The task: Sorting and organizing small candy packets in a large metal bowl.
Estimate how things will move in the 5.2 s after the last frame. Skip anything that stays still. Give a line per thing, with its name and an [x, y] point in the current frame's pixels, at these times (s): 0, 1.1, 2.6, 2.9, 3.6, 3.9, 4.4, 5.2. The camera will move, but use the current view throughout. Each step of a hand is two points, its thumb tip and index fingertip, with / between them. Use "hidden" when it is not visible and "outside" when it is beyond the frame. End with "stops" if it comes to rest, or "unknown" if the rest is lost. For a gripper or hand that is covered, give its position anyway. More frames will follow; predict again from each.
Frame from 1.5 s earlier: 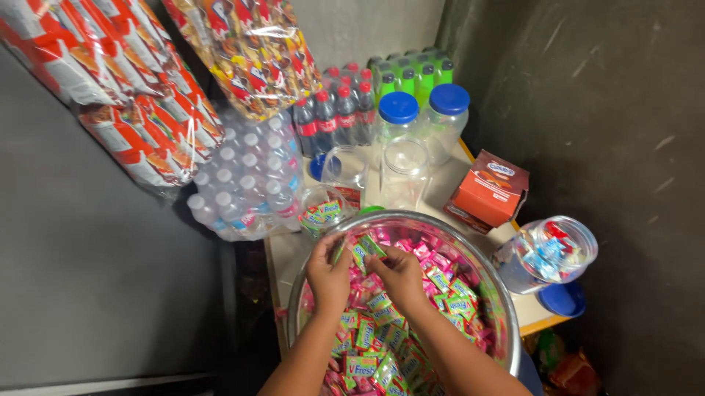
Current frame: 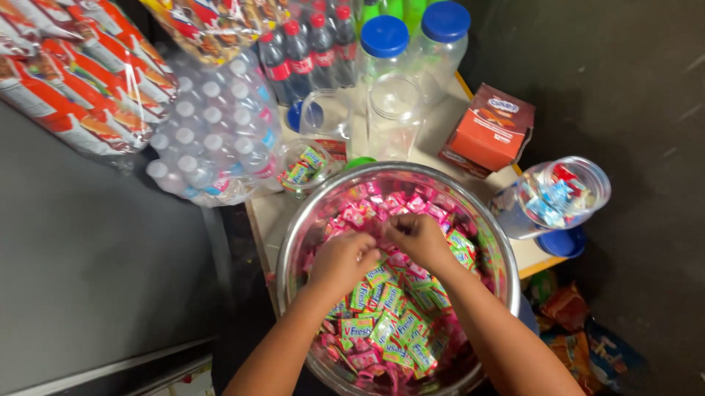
green VFresh candy packet: hidden [362, 240] [329, 180] [310, 154] hidden hidden hidden hidden
green VFresh candy packet: hidden [405, 260] [354, 170] [337, 145] hidden hidden hidden hidden
left hand: [378, 254]/[371, 246] [364, 243]/[360, 228] [328, 180]/[323, 165] [310, 155]/[305, 138] [338, 201]/[338, 197] [359, 255]/[358, 240] [363, 254]/[359, 236] [362, 233]/[357, 229]
right hand: [387, 226]/[386, 228] [413, 241]/[408, 238] [350, 171]/[352, 166] [329, 145]/[336, 144] [362, 189]/[361, 192] [378, 248]/[373, 240] [380, 256]/[373, 238] [387, 232]/[385, 226]

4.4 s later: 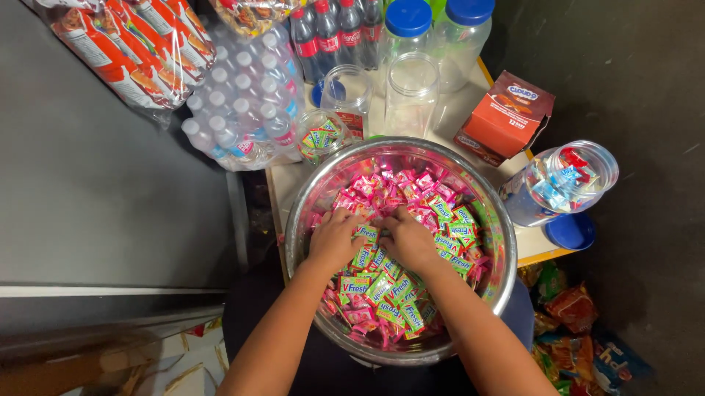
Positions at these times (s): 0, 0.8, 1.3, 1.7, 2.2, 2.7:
green VFresh candy packet: hidden hidden hidden [358, 233] [357, 230] [355, 206]
left hand: [365, 241]/[362, 222] [364, 219]/[360, 215] [348, 254]/[353, 227] [348, 223]/[351, 212] [364, 243]/[355, 209] [361, 221]/[348, 182]
right hand: [382, 244]/[376, 225] [390, 219]/[388, 214] [379, 227]/[382, 217] [379, 225]/[380, 218] [381, 225]/[384, 217] [385, 219]/[388, 210]

